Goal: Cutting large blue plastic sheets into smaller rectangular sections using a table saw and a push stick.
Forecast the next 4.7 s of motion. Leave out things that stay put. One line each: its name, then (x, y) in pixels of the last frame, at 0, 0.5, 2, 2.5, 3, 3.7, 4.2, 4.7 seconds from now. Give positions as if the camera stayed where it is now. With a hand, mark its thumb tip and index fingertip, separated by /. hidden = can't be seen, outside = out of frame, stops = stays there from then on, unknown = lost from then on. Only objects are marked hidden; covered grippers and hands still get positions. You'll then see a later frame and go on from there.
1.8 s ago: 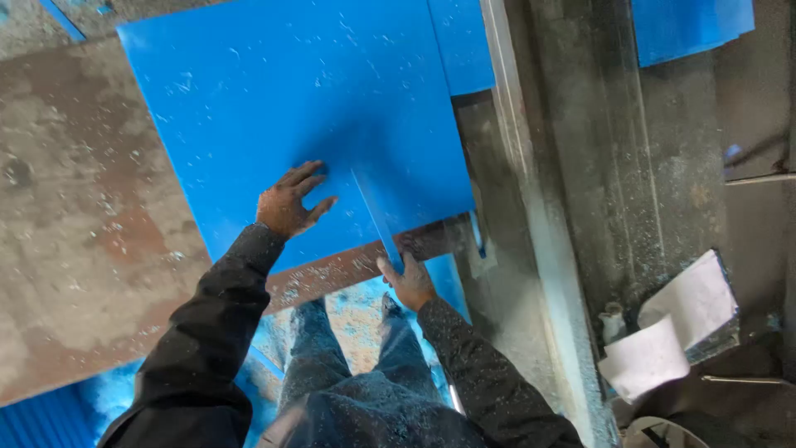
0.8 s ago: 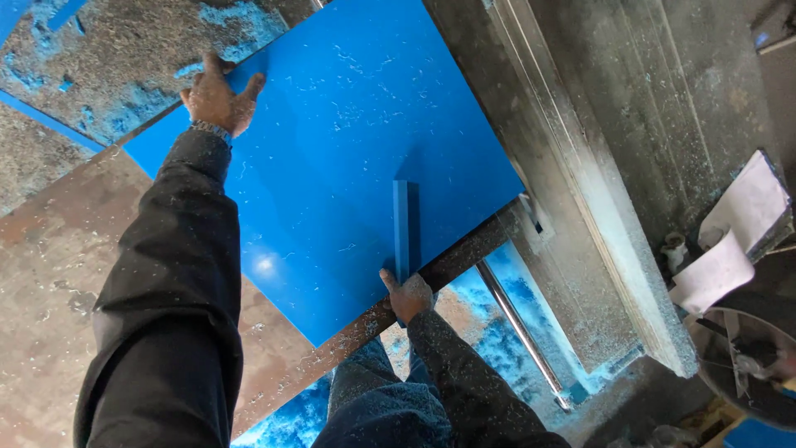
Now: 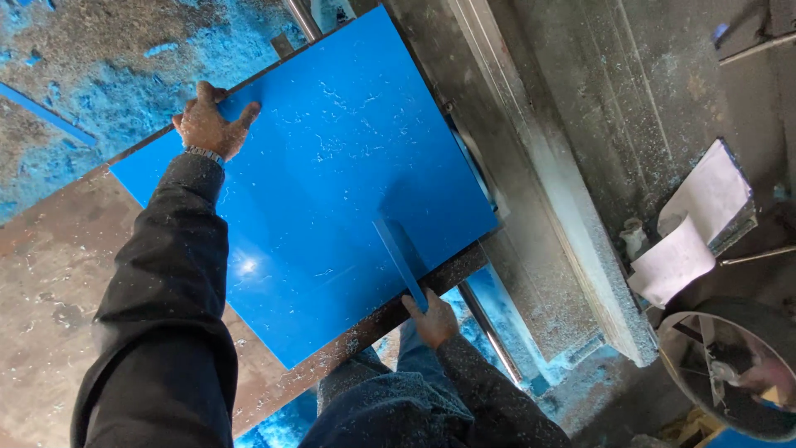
large blue plastic sheet: (317, 187) (352, 239) (426, 341) (463, 318) (475, 296) (490, 310) (481, 305) (474, 291)
blue plastic push stick: (402, 265) (451, 288) (505, 357) (544, 334) (554, 316) (605, 375) (617, 374) (613, 361)
rusty metal sliding saw table: (56, 317) (211, 386) outside outside outside outside outside (362, 447)
left hand: (257, 112)/(220, 91) (300, 160)/(257, 143) (378, 400)/(331, 406) (411, 378)/(364, 381) (418, 353)/(374, 352) (507, 409)/(479, 368) (500, 415)/(479, 370) (499, 410)/(482, 365)
right hand: (408, 303)/(433, 291) (469, 321)/(479, 298) (518, 389)/(530, 362) (554, 373)/(561, 345) (564, 352)/(565, 327) (629, 414)/(616, 398) (646, 408)/(633, 414) (635, 399)/(628, 401)

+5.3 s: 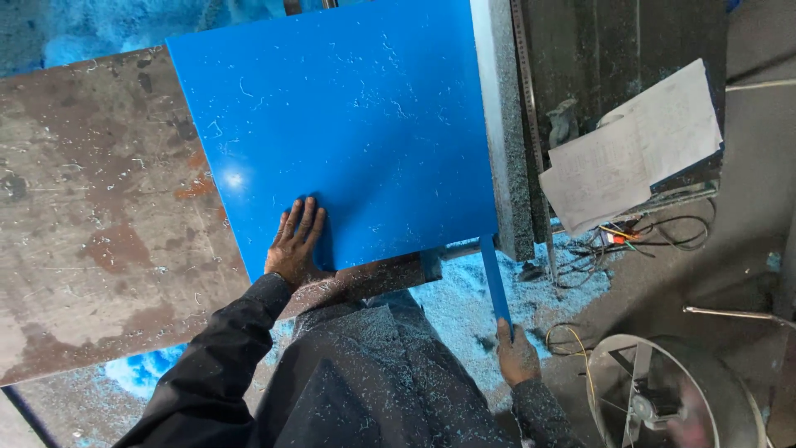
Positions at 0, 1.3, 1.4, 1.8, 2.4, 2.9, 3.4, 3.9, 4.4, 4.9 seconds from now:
large blue plastic sheet: (342, 137) (342, 129) (340, 129) (337, 117) (327, 87) (316, 51) (308, 11) outside outside outside
blue plastic push stick: (496, 286) (495, 273) (494, 272) (493, 261) (488, 236) (484, 208) (478, 176) (476, 141) (471, 115) (471, 102)
rusty metal sliding saw table: (106, 209) (101, 205) (102, 205) (101, 196) (95, 169) (92, 133) (85, 82) (102, 49) (108, 25) (105, 16)
left hand: (337, 279)/(322, 210) (336, 267)/(320, 199) (335, 266)/(318, 198) (330, 262)/(316, 187) (321, 237)/(306, 161) (316, 210)/(297, 130) (305, 176)/(286, 89) (297, 143)/(278, 53) (292, 119)/(273, 23) (290, 105)/(270, 8)
right hand: (501, 327)/(505, 336) (500, 310)/(507, 321) (500, 308)/(513, 314) (499, 298)/(510, 304) (494, 271)/(507, 277) (489, 243)/(501, 250) (483, 211)/(500, 220) (480, 175)/(493, 194) (476, 150)/(490, 165) (477, 131)/(490, 149)

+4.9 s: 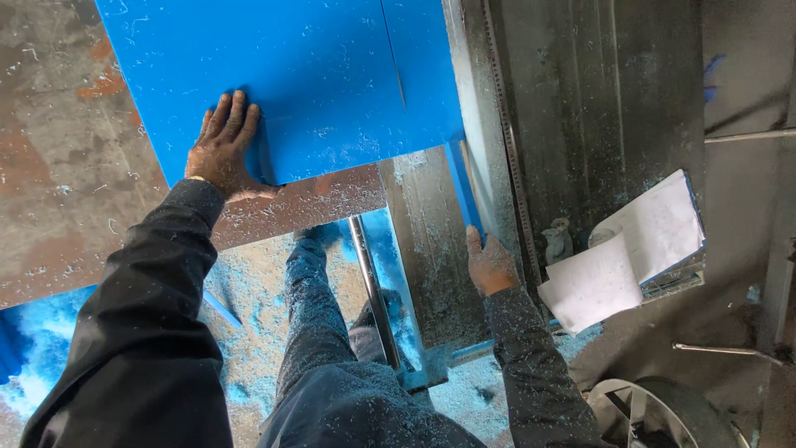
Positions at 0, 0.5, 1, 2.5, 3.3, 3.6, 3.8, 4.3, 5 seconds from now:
large blue plastic sheet: (286, 47) (279, 34) (254, 26) (208, 115) (239, 177) (263, 226) (263, 265) (305, 314) (348, 294)
blue plastic push stick: (465, 194) (466, 181) (465, 145) (300, 225) (329, 279) (366, 303) (362, 326) (406, 362) (445, 351)
rusty metal sliding saw table: (65, 131) (44, 112) outside outside outside outside outside outside outside
narrow blue plastic strip: (425, 56) (425, 47) (423, 31) hidden hidden hidden hidden hidden hidden
left hand: (276, 202)/(256, 106) (273, 190)/(250, 92) (277, 178)/(250, 80) outside (207, 68)/(173, 17) (243, 126)/(211, 79) (249, 158)/(211, 117) (209, 301)/(135, 307) (268, 281)/(211, 266)
right hand: (472, 229)/(483, 238) (472, 219)/(487, 226) (474, 182)/(491, 197) (294, 266)/(330, 251) (325, 322)/(362, 306) (362, 347)/(393, 328) (366, 366)/(390, 345) (409, 400)/(422, 380) (437, 391)/(448, 378)

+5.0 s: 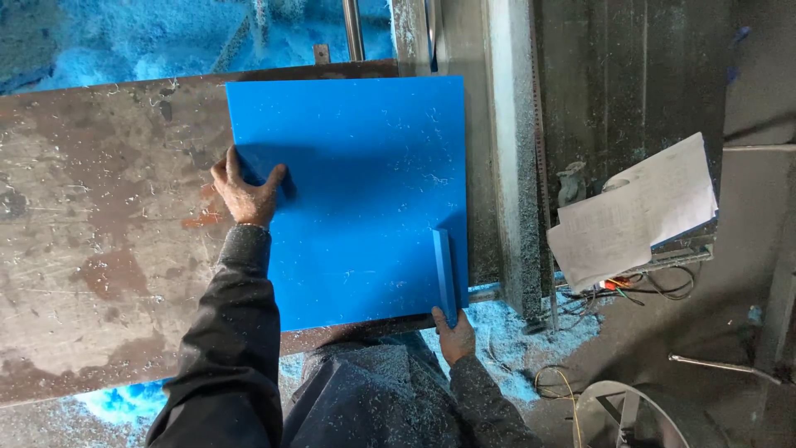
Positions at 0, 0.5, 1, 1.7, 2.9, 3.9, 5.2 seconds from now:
large blue plastic sheet: (357, 199) (385, 175) (389, 167) (394, 162) (395, 173) (391, 155) (377, 79)
blue plastic push stick: (445, 277) (476, 252) (482, 245) (497, 330) (506, 332) (500, 313) (490, 248)
rusty metal sliding saw table: (112, 236) (112, 236) (112, 236) (112, 236) (188, 249) (180, 226) (158, 122)
left hand: (283, 168)/(231, 144) (309, 151)/(261, 120) (309, 144)/(260, 115) (349, 300)/(349, 248) (361, 311)/(364, 253) (357, 295)/(357, 233) (333, 236)/(337, 160)
right hand: (435, 311)/(446, 307) (464, 286)/(478, 281) (472, 281)/(486, 279) (506, 370)/(497, 382) (516, 370)/(514, 388) (506, 349)/(515, 354) (493, 288)/(512, 289)

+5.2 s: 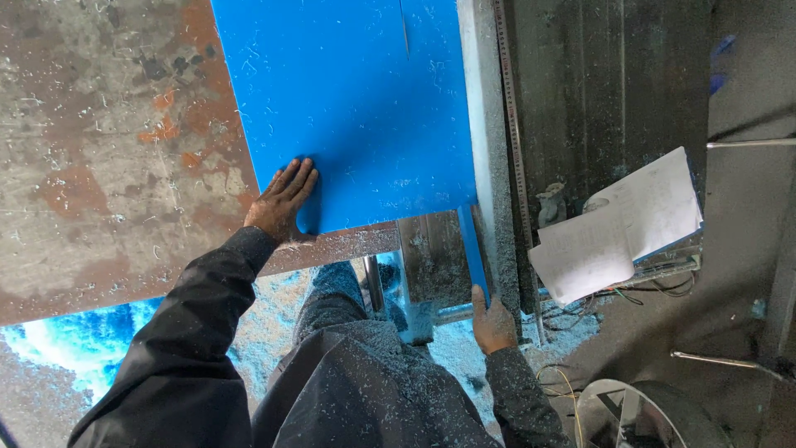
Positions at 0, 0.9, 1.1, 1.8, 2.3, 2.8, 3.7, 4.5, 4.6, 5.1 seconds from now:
large blue plastic sheet: (352, 93) (342, 39) (338, 27) (334, 6) outside outside outside (301, 46) (308, 59) (326, 105)
blue plastic push stick: (474, 255) (468, 205) (467, 192) (459, 157) (458, 137) (460, 102) (337, 142) (384, 211) (392, 227) (432, 274)
rusty metal sliding saw table: (118, 147) (114, 92) (115, 79) (129, 51) (130, 41) (126, 26) (68, 27) (69, 97) (78, 111) (116, 156)
narrow blue plastic strip: hidden hidden hidden (426, 19) (424, 13) outside hidden hidden hidden hidden
left hand: (315, 248)/(315, 174) (308, 200)/(303, 119) (303, 185)/(299, 104) (290, 150)/(288, 63) (287, 134)/(284, 43) (288, 113)/(283, 15) (275, 136)/(259, 77) (307, 240)/(294, 186) (310, 252)/(299, 201) (330, 289)/(315, 238)
right hand: (476, 295)/(498, 296) (471, 237)/(485, 249) (470, 224)/(484, 238) (461, 189)/(474, 204) (460, 168)/(469, 192) (462, 135)/(473, 162) (344, 181)/(343, 198) (388, 248)/(398, 248) (397, 264)/(400, 275) (439, 314)/(442, 310)

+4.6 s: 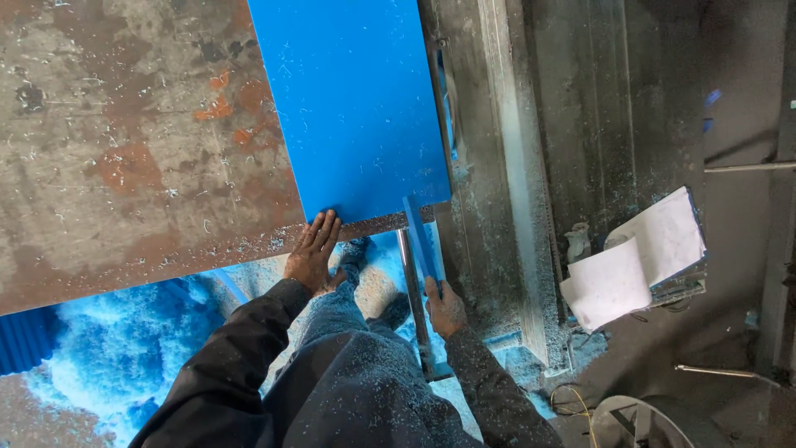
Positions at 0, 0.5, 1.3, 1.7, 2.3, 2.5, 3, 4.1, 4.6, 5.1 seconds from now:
large blue plastic sheet: (351, 90) (367, 132) (377, 236) (384, 248) (393, 243) (390, 245) (382, 263) (443, 217) (447, 212) (456, 218)
blue plastic push stick: (422, 246) (458, 293) (448, 307) (459, 292) (490, 317) (490, 324) (491, 345) (520, 358) (513, 350) (520, 357)
rusty metal sliding saw table: (137, 134) (169, 177) (176, 295) (178, 306) (187, 281) stops
left hand: (343, 271)/(336, 221) (361, 307)/(350, 257) (364, 397)/(363, 354) (338, 298)/(315, 281) (354, 266)/(328, 244) (350, 267)/(322, 247) (315, 239)/(314, 255) (391, 215)/(380, 223) (400, 207)/(372, 229) (402, 238)/(390, 227)
right hand: (429, 282)/(428, 294) (467, 331)/(467, 328) (458, 343)/(472, 336) (460, 330)/(481, 314) (473, 336)/(477, 330) (474, 344)/(473, 332) (467, 375)/(458, 370) (504, 379)/(494, 363) (511, 374)/(496, 364) (524, 404)/(519, 395)

